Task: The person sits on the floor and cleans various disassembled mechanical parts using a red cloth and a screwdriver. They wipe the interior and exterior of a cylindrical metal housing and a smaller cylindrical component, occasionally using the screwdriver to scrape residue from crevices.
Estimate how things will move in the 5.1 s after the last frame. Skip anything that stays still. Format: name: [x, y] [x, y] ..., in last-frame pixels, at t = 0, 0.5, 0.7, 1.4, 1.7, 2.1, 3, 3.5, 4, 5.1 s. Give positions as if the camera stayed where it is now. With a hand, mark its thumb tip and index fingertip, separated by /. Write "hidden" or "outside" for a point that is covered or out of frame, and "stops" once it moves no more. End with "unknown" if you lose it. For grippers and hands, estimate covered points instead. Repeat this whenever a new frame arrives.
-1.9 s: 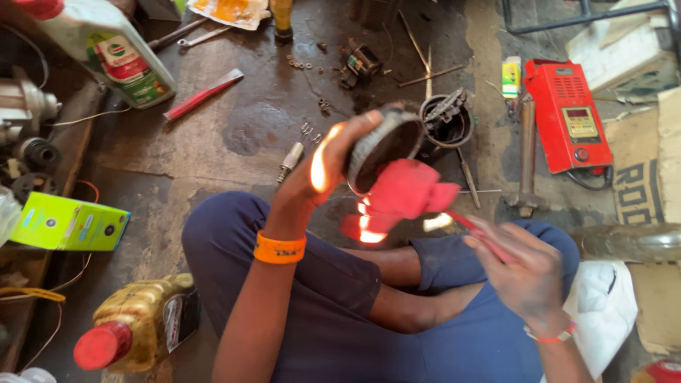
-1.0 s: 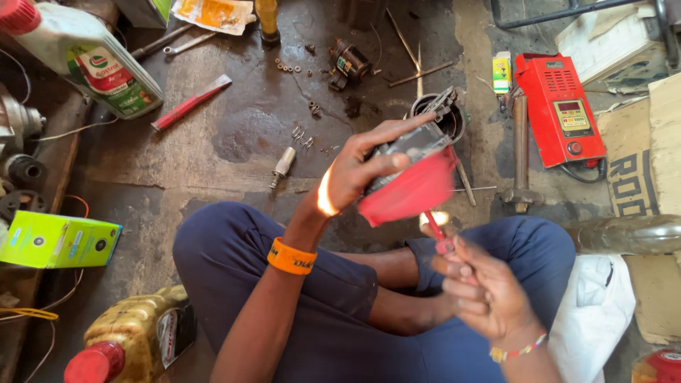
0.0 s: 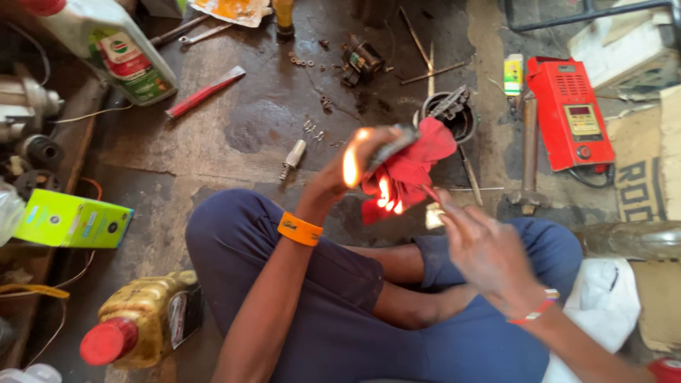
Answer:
red cloth: [411, 170] [426, 179] [417, 185] [453, 175] [466, 174] [446, 165] [427, 176] [412, 200] [360, 227] [550, 195]
red-handled screwdriver: [438, 202] [427, 221] [438, 214] [463, 236] [483, 233] [483, 223] [424, 221] [447, 244] [408, 263] hidden
round metal housing cap: [389, 151] [418, 156] [408, 166] [408, 140] [414, 142] [413, 150] [414, 167] [377, 133] [391, 138] [389, 126]
left hand: [397, 150]/[415, 145] [413, 144]/[431, 143] [410, 152]/[414, 165] [373, 115]/[409, 121] [372, 113]/[405, 116] [394, 119]/[421, 133] [430, 167]/[424, 164] [354, 108]/[380, 122] [354, 103]/[384, 100] [351, 94]/[391, 93]
right hand: [452, 219]/[448, 190] [437, 238]/[431, 212] [442, 222]/[431, 205] [470, 251]/[452, 229] [493, 253]/[479, 227] [485, 237]/[477, 199] [442, 233]/[424, 212] [445, 260]/[435, 234] [359, 202]/[366, 198] [623, 162]/[608, 145]

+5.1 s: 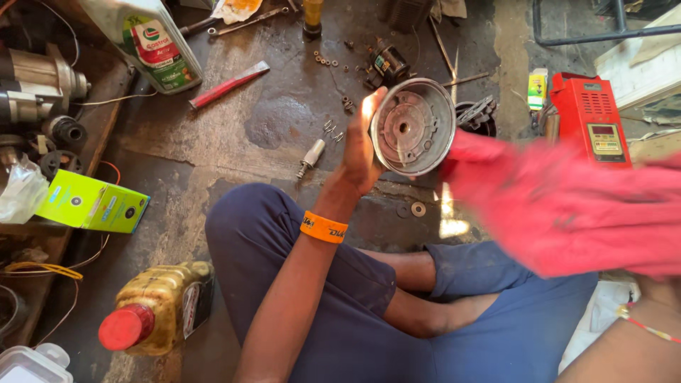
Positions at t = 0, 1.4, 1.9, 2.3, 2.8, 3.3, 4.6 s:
red cloth: [569, 207] [457, 247] [451, 243] [516, 222] [427, 149] [448, 165] [423, 189]
round metal housing cap: [412, 127] [460, 165] [450, 174] [453, 179] [415, 186] [400, 183] [400, 170]
left hand: [377, 92]/[416, 94] [475, 198]/[455, 121] [422, 147]/[450, 134] [422, 137]/[465, 142] [423, 159]/[429, 151] [409, 148]/[415, 145] [419, 155]/[400, 134]
right hand: [648, 179]/[633, 161] [502, 194]/[485, 180] [494, 191]/[471, 174] [560, 192]/[550, 187] [446, 179]/[438, 147] [436, 192]/[439, 155] [429, 210]/[418, 190]

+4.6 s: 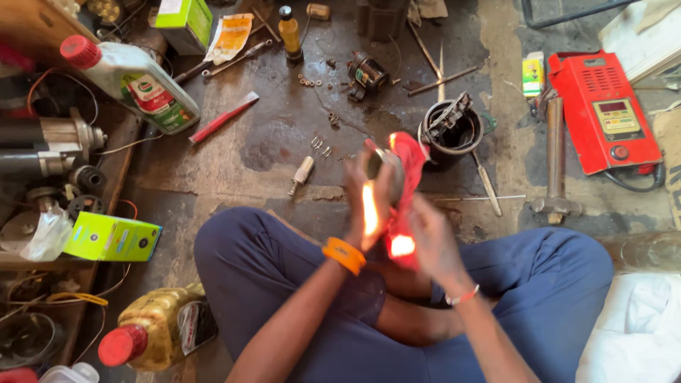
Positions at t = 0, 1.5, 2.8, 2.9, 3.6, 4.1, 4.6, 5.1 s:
red cloth: [404, 197] [422, 236] [441, 196] [426, 226] [417, 247] [422, 234] [457, 202] [447, 200]
round metal housing cap: [386, 179] [362, 200] stops
small metal cylindrical plunger: [302, 172] [382, 162] [405, 173] [402, 177] [398, 188] [397, 182] [402, 184] [436, 205]
left hand: [395, 164]/[377, 144] [379, 171]/[382, 161] [426, 178]/[435, 176] [421, 178]/[433, 178] [408, 186]/[428, 186] [409, 174]/[422, 172] [411, 197]/[413, 162] [445, 215]/[428, 186]
right hand: [411, 217]/[400, 199] [430, 233]/[422, 216] [424, 213]/[424, 195] [427, 212]/[424, 197] [434, 216]/[422, 201] [428, 216]/[426, 196] [455, 198]/[456, 178] [465, 193]/[466, 181]

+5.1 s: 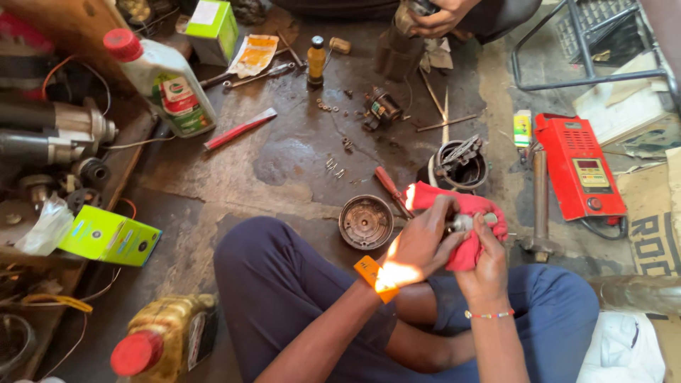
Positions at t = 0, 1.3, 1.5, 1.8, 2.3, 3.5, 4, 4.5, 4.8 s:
red cloth: [463, 221] [492, 223] [490, 221] [493, 221] [478, 229] [469, 237] [459, 232] [454, 234] [454, 235]
small metal cylindrical plunger: [464, 222] [474, 225] [475, 225] [474, 225] [462, 234] [457, 235] [450, 233] [442, 231] [434, 229]
left hand: [466, 233]/[453, 206] [474, 230]/[467, 216] [476, 229]/[480, 237] [470, 234]/[467, 217] [470, 236]/[458, 224] [459, 243]/[453, 228] [452, 242]/[449, 226] [450, 233]/[445, 226] [448, 235]/[452, 223]
right hand: [481, 216]/[481, 205] [501, 216]/[498, 203] [507, 220]/[495, 214] [502, 218]/[504, 203] [489, 225]/[479, 218] [480, 226]/[468, 221] [473, 225]/[460, 225] [471, 222]/[457, 222] [466, 226]/[454, 218]

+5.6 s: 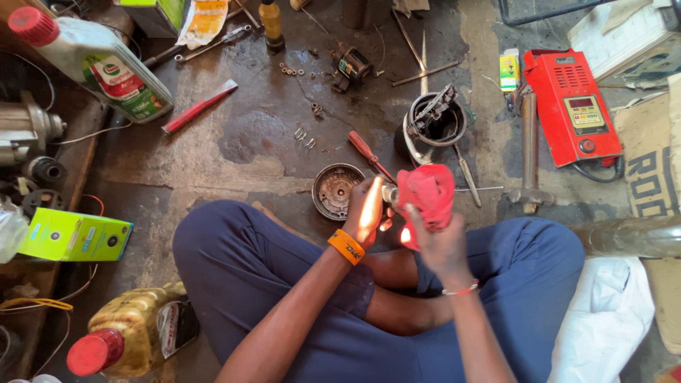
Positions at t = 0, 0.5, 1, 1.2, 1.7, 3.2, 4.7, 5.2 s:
red cloth: [426, 200] [405, 235] [413, 228] [432, 213] [410, 226] [396, 232] [440, 203] [427, 227]
small metal cylindrical plunger: [389, 195] [382, 181] [390, 198] [381, 192] [394, 206] [377, 168] [327, 161] [327, 161]
small metal coil spring: [304, 138] [304, 138] [304, 138] [304, 138] [304, 138] [304, 138] [417, 183] [422, 194]
left hand: [380, 177]/[389, 189] [368, 151]/[368, 158] [389, 163]/[387, 176] [385, 164]/[385, 177] [387, 174]/[383, 181] [394, 174]/[362, 129] [406, 193]/[409, 153] [425, 208]/[428, 176]
right hand: [412, 209]/[414, 207] [396, 230]/[394, 206] [407, 225]/[403, 211] [463, 201]/[437, 186] [405, 214]/[400, 210] [409, 216]/[394, 205] [460, 183]/[430, 179] [438, 199]/[431, 185]

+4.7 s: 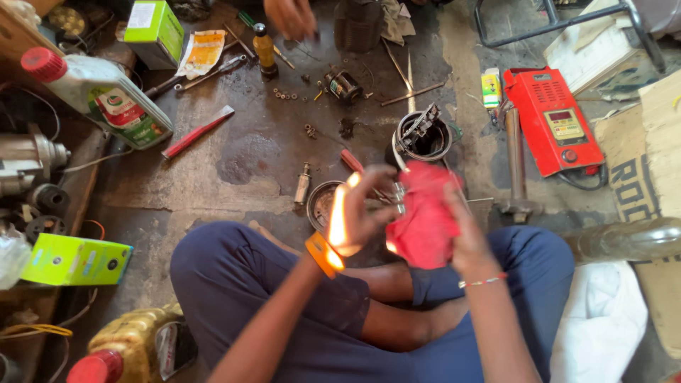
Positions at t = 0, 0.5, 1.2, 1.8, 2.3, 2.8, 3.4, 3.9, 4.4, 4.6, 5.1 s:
red cloth: [426, 215] [419, 238] [396, 221] [416, 226] [413, 231] [410, 241] [410, 235] [414, 234] [404, 246] [406, 241] [407, 233]
small metal coil spring: [399, 198] [408, 208] [384, 218] [394, 214] [401, 210] hidden hidden hidden [392, 193] [364, 176] hidden
left hand: [392, 207]/[392, 169] [412, 220]/[412, 190] [397, 204]/[385, 212] [410, 209]/[400, 227] [411, 210]/[401, 206] [411, 223]/[412, 207] [402, 204]/[396, 201] [408, 200]/[404, 202] [404, 191]/[396, 195] [375, 173]/[373, 175] [394, 206]/[397, 184]
right hand: [443, 195]/[415, 193] [426, 211]/[419, 198] [392, 232]/[389, 210] [420, 203]/[413, 212] [420, 201]/[406, 207] [419, 202]/[399, 204] [414, 210]/[408, 207] [415, 208]/[408, 213] [408, 213]/[400, 213] [414, 211]/[405, 216] [410, 208]/[397, 206]

